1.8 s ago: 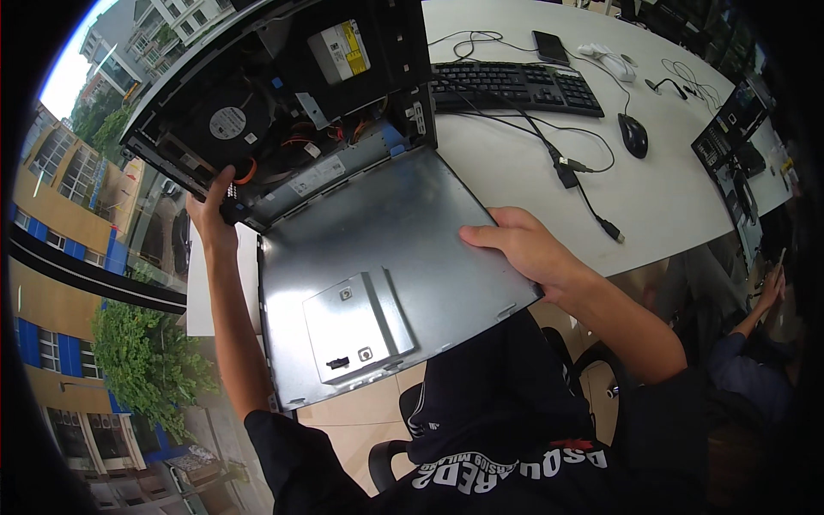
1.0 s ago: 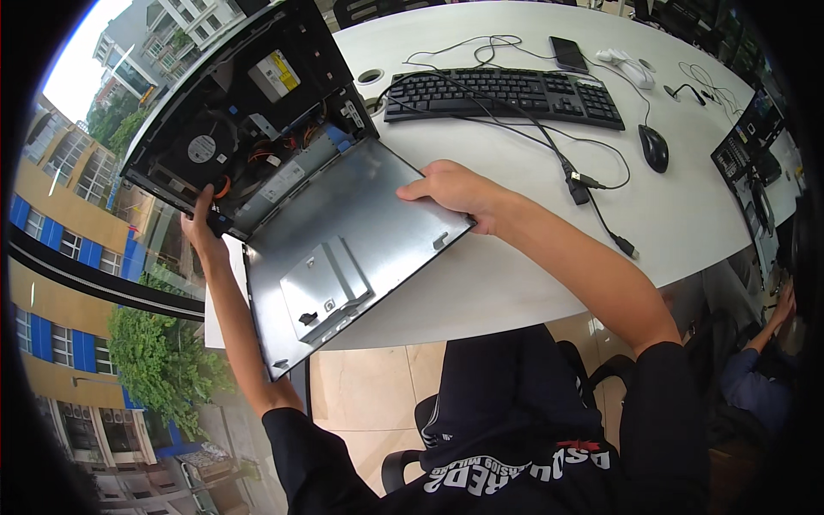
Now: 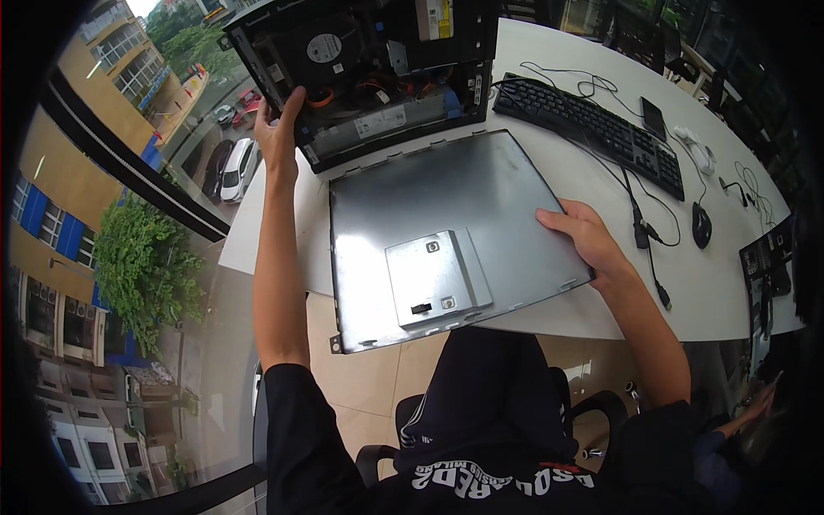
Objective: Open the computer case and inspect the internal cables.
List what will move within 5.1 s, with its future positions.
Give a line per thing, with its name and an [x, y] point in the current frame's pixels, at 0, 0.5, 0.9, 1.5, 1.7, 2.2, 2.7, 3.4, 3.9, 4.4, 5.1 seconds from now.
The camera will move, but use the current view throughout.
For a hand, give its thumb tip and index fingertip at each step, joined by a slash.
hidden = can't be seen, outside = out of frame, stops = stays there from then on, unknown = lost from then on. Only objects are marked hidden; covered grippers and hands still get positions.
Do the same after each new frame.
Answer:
silver metal side panel: [451, 238] [445, 226] [440, 230] [428, 234] [431, 234] [436, 226] stops
left hand: [299, 91]/[290, 86] [304, 90]/[294, 84] [300, 90]/[291, 85] [292, 90]/[287, 87] [294, 89]/[288, 85] [283, 92]/[283, 89] [280, 106]/[278, 100] [283, 108]/[249, 104] [309, 101]/[301, 106] [325, 108]/[305, 100] [322, 103]/[309, 102]
right hand: [538, 211]/[528, 214] [529, 198]/[524, 206] [529, 190]/[551, 229] [501, 180]/[541, 223] [504, 173]/[548, 223] [600, 158]/[541, 190] [592, 209]/[551, 215] [573, 200]/[542, 204] [582, 206]/[551, 204] stops

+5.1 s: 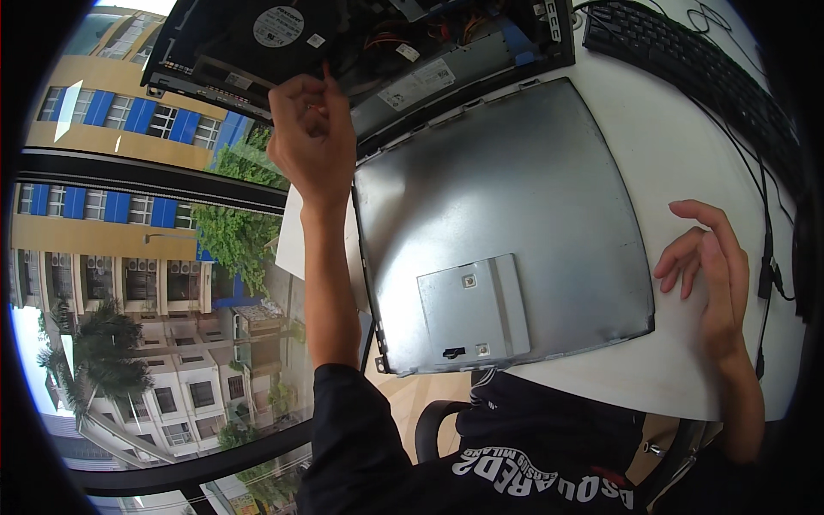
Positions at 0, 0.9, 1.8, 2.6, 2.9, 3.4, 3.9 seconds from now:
orange SATA cable: [324, 75] [330, 66] [347, 116] [473, 140] [468, 143] [462, 137] [454, 142]
left hand: [331, 81]/[313, 86] [325, 84]/[301, 86] [382, 110]/[329, 91] [449, 129]/[476, 140] [448, 124]/[472, 130] [454, 123]/[448, 138] [450, 123]/[446, 144]
right hand: [708, 239]/[672, 209] [713, 237]/[677, 207] [710, 234]/[675, 205] [602, 191]/[611, 154] [564, 179]/[569, 150] [567, 184]/[570, 160] [561, 191]/[569, 163]

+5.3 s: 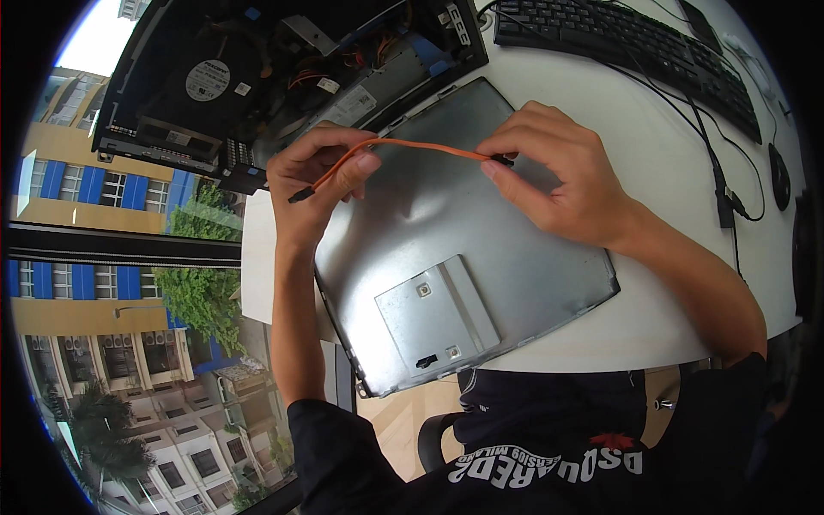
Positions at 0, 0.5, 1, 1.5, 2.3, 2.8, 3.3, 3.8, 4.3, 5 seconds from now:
orange SATA cable: [399, 143] [396, 148] [397, 148] [395, 161] [393, 153] [396, 176] [390, 185] [392, 209] [399, 203] [403, 155]
left hand: [374, 161]/[368, 141] [359, 171]/[364, 157] [341, 162]/[355, 162] [316, 156]/[329, 150] [316, 154]/[348, 141] [347, 165]/[379, 145] [385, 195]/[403, 157] [405, 228]/[420, 177] [393, 212]/[397, 176] [333, 144]/[368, 154]
right hand: [497, 168]/[489, 156] [495, 153]/[485, 140] [494, 151]/[485, 138] [493, 155]/[483, 144] [491, 162]/[480, 152] [490, 175]/[478, 161] [490, 177]/[477, 165] [484, 200]/[472, 193] [483, 188]/[475, 176] [490, 145]/[483, 134]

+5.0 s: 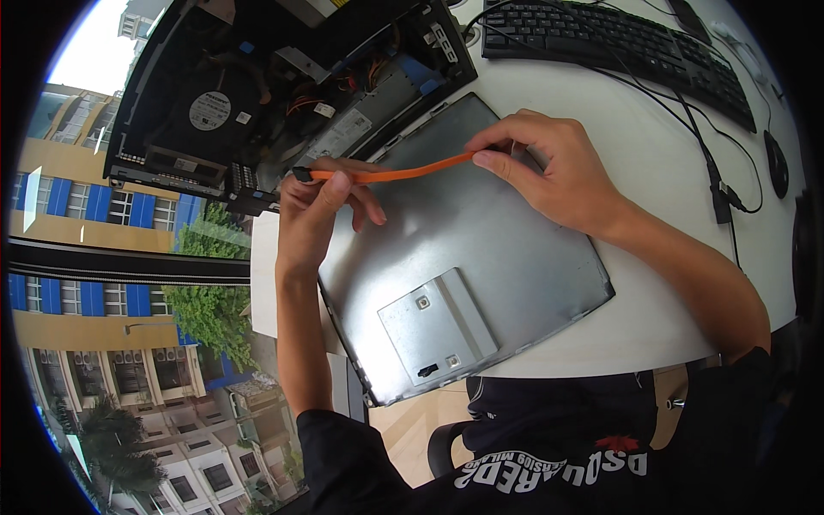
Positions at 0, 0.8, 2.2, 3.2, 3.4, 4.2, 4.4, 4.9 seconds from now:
orange SATA cable: [399, 174] [397, 165] [407, 169] [394, 171] [395, 170] [394, 174] [383, 180] [383, 180]
left hand: [333, 166]/[367, 174] [301, 154]/[342, 155] [388, 179]/[374, 162] [391, 183]/[389, 168] [390, 182]/[389, 167] [386, 180]/[383, 159] [377, 170]/[374, 155] [279, 106]/[266, 93]
right hand: [482, 160]/[475, 148] [483, 161]/[476, 150] [490, 164]/[478, 152] [491, 164]/[481, 127] stops

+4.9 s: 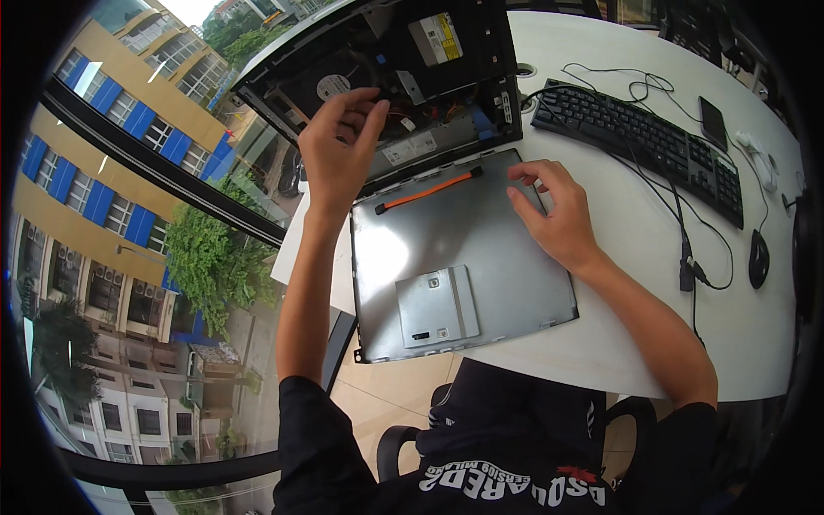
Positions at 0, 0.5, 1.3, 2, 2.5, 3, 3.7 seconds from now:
optical drive with yellow and white label: [436, 41] [436, 41] [436, 41] [436, 41] [433, 43] [421, 46] [421, 52]
left hand: [382, 109]/[375, 96] [392, 76]/[370, 41] [382, 78]/[366, 48] [415, 64]/[362, 50] [412, 60]/[359, 52] [398, 64]/[353, 56] [399, 71]/[364, 60]

